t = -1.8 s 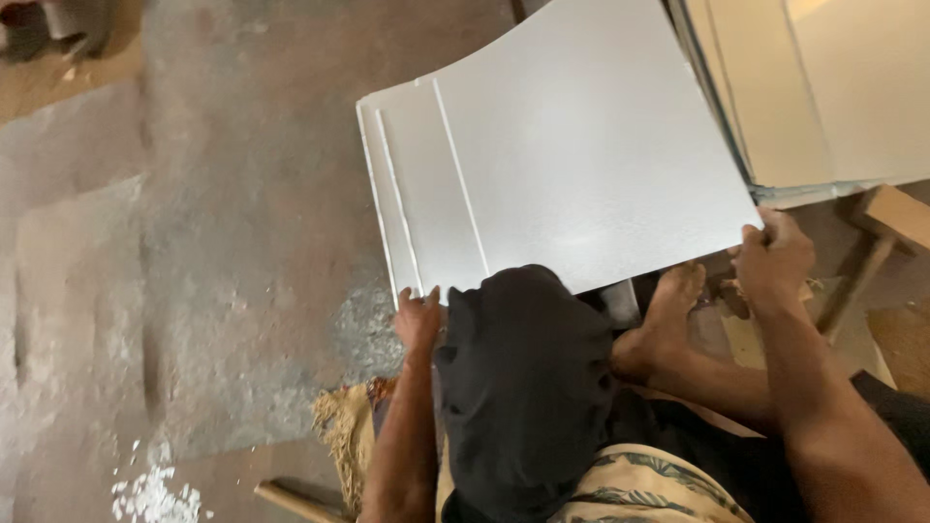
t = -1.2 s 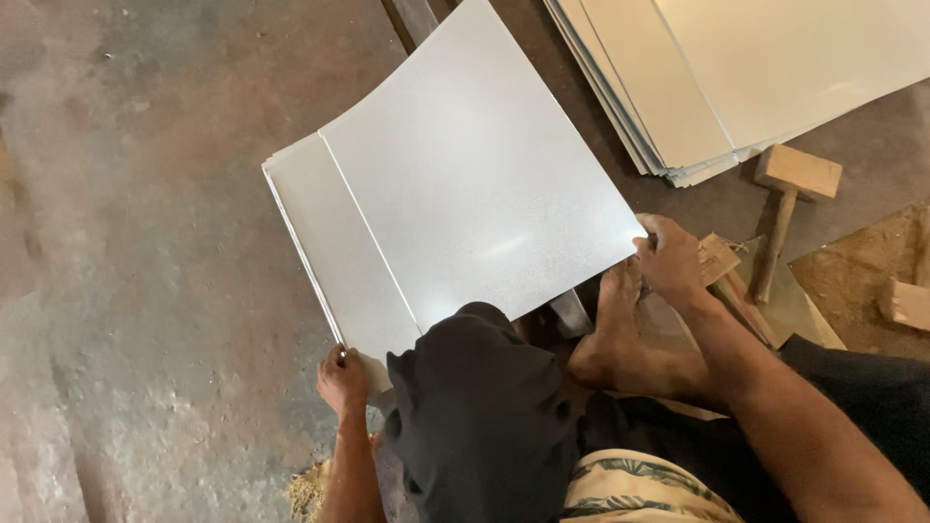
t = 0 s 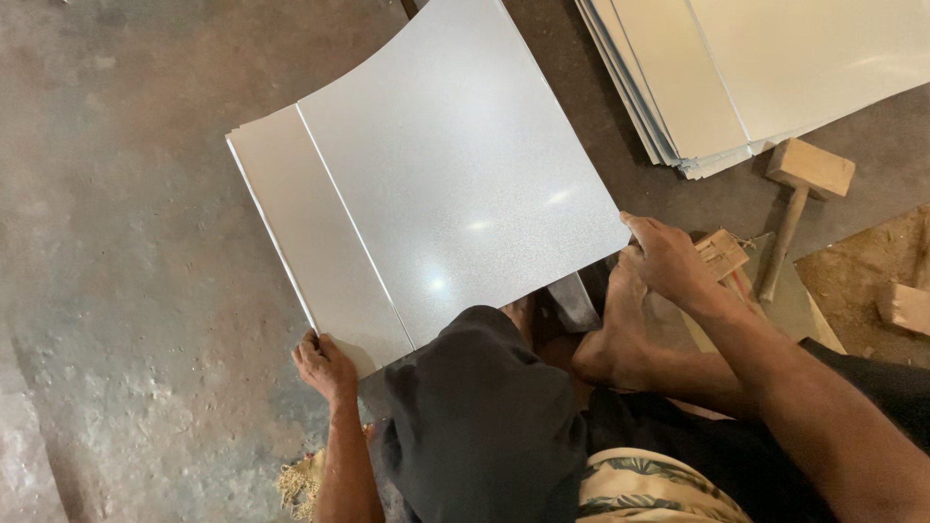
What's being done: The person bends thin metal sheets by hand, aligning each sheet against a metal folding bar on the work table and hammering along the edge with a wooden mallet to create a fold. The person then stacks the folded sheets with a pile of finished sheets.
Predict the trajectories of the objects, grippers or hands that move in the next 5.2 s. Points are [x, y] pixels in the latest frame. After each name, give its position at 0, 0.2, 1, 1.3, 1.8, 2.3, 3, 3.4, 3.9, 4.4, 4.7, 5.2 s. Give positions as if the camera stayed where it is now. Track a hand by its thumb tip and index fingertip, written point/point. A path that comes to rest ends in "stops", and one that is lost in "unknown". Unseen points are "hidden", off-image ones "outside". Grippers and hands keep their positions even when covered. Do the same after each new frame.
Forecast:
thin metal sheet: [424, 182] [426, 182] [395, 186] [391, 212] [389, 153] [374, 175] [372, 184] [372, 181] [377, 169] [385, 172] stops
worn wooden mallet: [725, 266] [725, 266] [725, 266] [725, 266] [719, 278] [632, 246] [650, 250] [726, 257] [609, 238] [763, 244] [741, 220] [845, 165]
left hand: [322, 333]/[312, 327] [324, 332]/[310, 324] [335, 253]/[319, 227] [473, 154]/[484, 145] [519, 201]/[521, 186] [526, 209]/[525, 192] [526, 209]/[511, 198] [528, 210]/[529, 194] [522, 210]/[523, 194] [518, 211]/[521, 195] [515, 211]/[520, 196] [524, 212]/[523, 196]
right hand: [629, 247]/[625, 212] [630, 248]/[625, 213] [568, 243]/[566, 230] [567, 249]/[572, 238] [728, 348]/[740, 329] [646, 334]/[650, 330] [654, 324]/[675, 317] [669, 304]/[682, 292] [659, 312]/[673, 304] [697, 298]/[673, 319] [650, 311]/[667, 309] [749, 202]/[735, 210]

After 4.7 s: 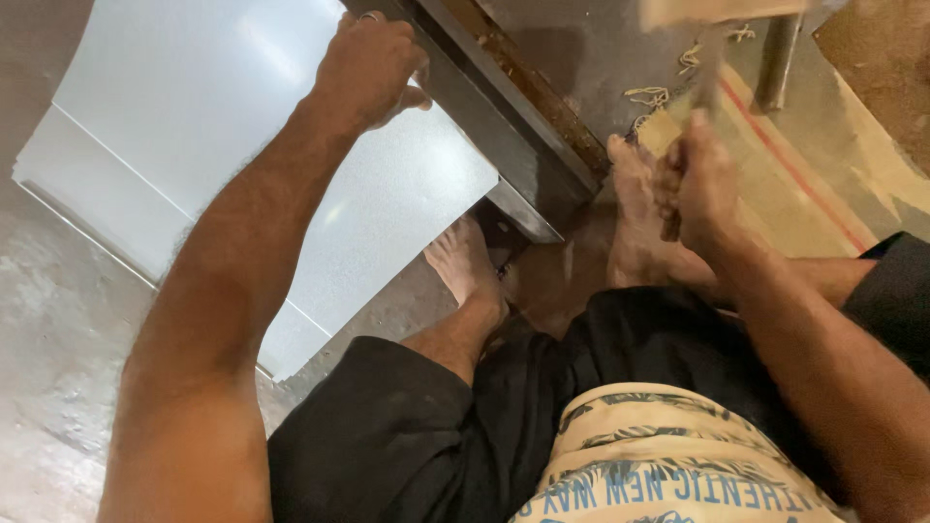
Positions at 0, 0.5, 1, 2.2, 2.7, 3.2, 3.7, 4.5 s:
thin metal sheet: [232, 138] [235, 138] [228, 156] [252, 169] [246, 163] [236, 152] [240, 132] [242, 133]
worn wooden mallet: [712, 29] outside outside outside outside outside outside outside
left hand: [421, 111]/[418, 87] [429, 111]/[420, 88] outside outside outside outside [427, 101]/outside [427, 97]/outside
right hand: [621, 179]/[643, 163] [716, 0]/[697, 20] outside outside outside outside outside outside

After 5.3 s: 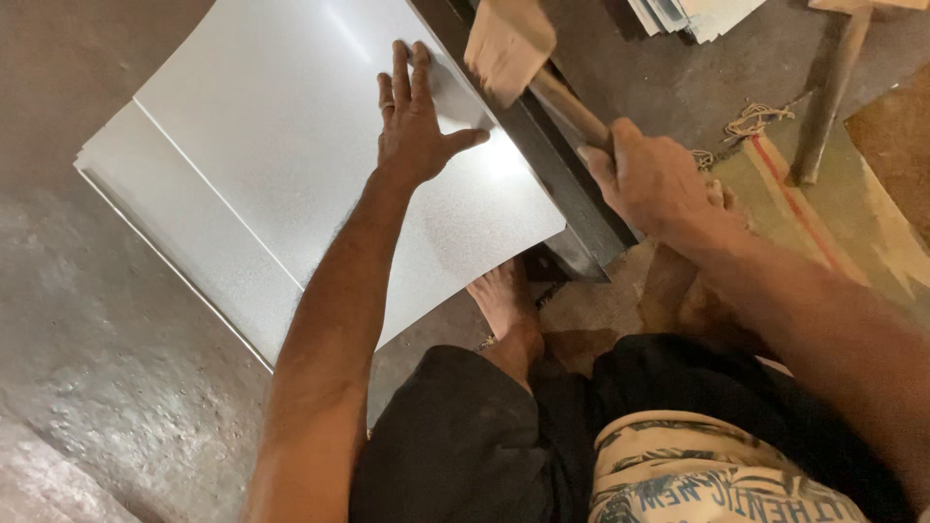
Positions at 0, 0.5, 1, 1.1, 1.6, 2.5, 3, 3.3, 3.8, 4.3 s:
thin metal sheet: [320, 153] [321, 141] [321, 174] [320, 170] [309, 152] [307, 152] [311, 154] [303, 150] [303, 146] [294, 141]
worn wooden mallet: [523, 61] [594, 144] [574, 51] outside outside outside outside outside outside outside
left hand: [485, 145]/[417, 48] [481, 142]/[413, 43] [461, 46]/outside [460, 49]/outside [468, 91]/outside [465, 94]/outside [463, 94]/outside [462, 96]/outside [460, 99]/outside [456, 97]/outside
right hand: [590, 149]/[620, 155] [646, 210]/[664, 198] [618, 137]/[635, 151] [595, 59]/[604, 79] outside outside [534, 1]/[533, 30] outside [582, 80]/[596, 77] [640, 106]/[633, 131]

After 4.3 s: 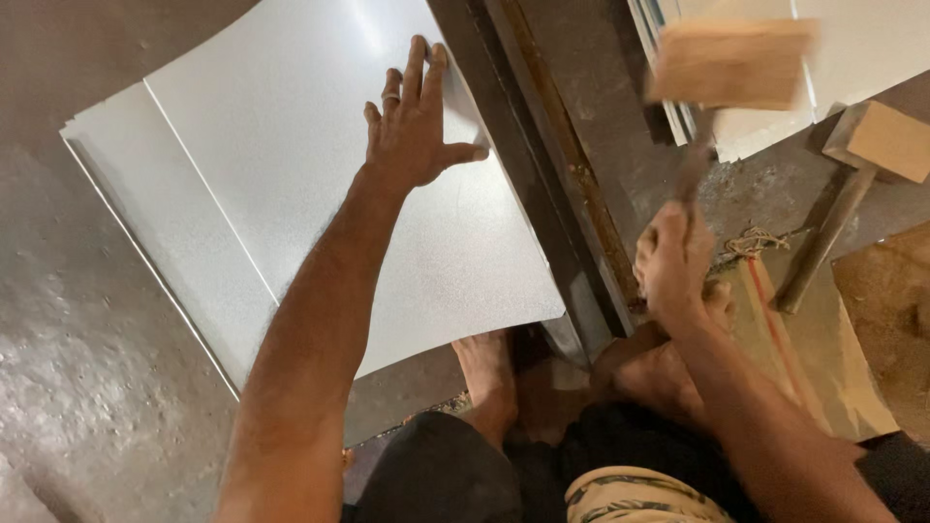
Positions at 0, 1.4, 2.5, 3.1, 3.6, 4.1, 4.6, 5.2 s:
thin metal sheet: [312, 167] [327, 176] [353, 205] [350, 195] [345, 202] [356, 208] [355, 205] [341, 188]
worn wooden mallet: [727, 80] [518, 40] [719, 275] [760, 281] [569, 229] [668, 311] [562, 160] [524, 79]
left hand: [485, 158]/[436, 48] [480, 161]/[435, 50] [478, 212]/[476, 167] [471, 203]/[474, 155] [469, 192]/[469, 142] [456, 171]/[460, 118] [449, 164]/[459, 100] [440, 180]/[412, 81]
right hand: [662, 216]/[649, 235] [561, 141]/[566, 163] [676, 306]/[658, 320] [730, 302]/[704, 309] [625, 295]/[625, 317] [735, 249]/[697, 281] [602, 227]/[599, 258] [571, 154]/[571, 175]

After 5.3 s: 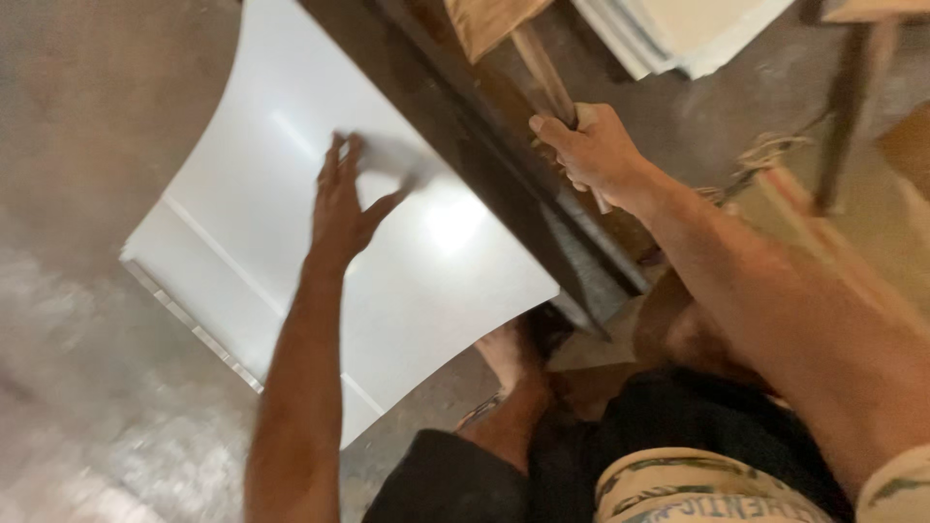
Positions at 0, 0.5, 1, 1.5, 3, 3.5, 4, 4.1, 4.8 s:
thin metal sheet: [334, 232] [314, 236] [315, 230] outside [601, 50] [634, 110] [650, 99] stops
worn wooden mallet: [509, 29] outside outside stops
smooth block-headed wooden mallet: [868, 36] [868, 36] [868, 36] [868, 36] [929, 156] [688, 203] [574, 197] [579, 155] [644, 182]
left hand: [398, 205]/[351, 147] [322, 347]/[285, 364] [261, 343]/[234, 354] [393, 137]/[385, 127] [482, 136]/[478, 94] [505, 121]/[486, 95] unknown
right hand: [547, 120]/[567, 145] [835, 120]/[896, 107] outside [807, 143]/[826, 129] [913, 240]/outside [732, 299]/[760, 281] [657, 252]/[689, 248] [647, 238]/[682, 233] [679, 250]/[701, 240]

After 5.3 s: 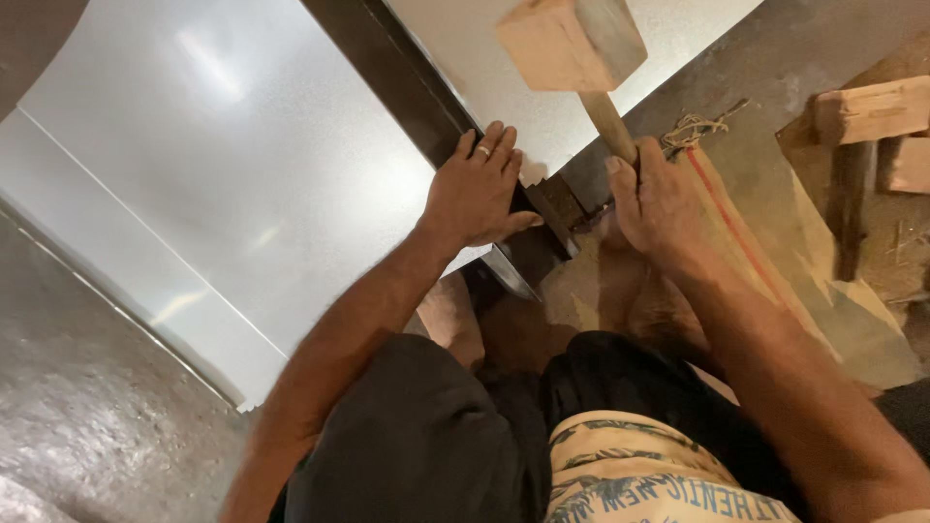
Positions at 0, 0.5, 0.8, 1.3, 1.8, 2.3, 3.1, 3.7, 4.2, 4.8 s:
thin metal sheet: [538, 102] [602, 52] [616, 35] outside outside outside outside outside outside outside
thin metal sheet: [225, 174] [225, 174] [225, 174] [225, 174] [225, 174] [225, 174] [225, 174] [225, 174] [225, 174] [265, 185]
smooth block-headed wooden mallet: [577, 55] [492, 58] [463, 15] outside outside outside outside outside [694, 6] [740, 55]
left hand: [536, 216]/[511, 145] [533, 215]/[511, 146] [535, 218]/[514, 145] [516, 180]/[497, 120] [486, 135]/[457, 46] [486, 134]/[455, 42] [486, 129]/[455, 43] [481, 133]/[461, 110] [512, 76]/[490, 37] [198, 284]/[141, 311]
right hand: [612, 168]/[626, 169] [547, 138]/[570, 144] [523, 101]/[543, 108] [511, 36]/[526, 54] outside/[479, 1] outside outside [526, 103]/[543, 133] [595, 120]/[597, 120] [694, 131]/[725, 123]

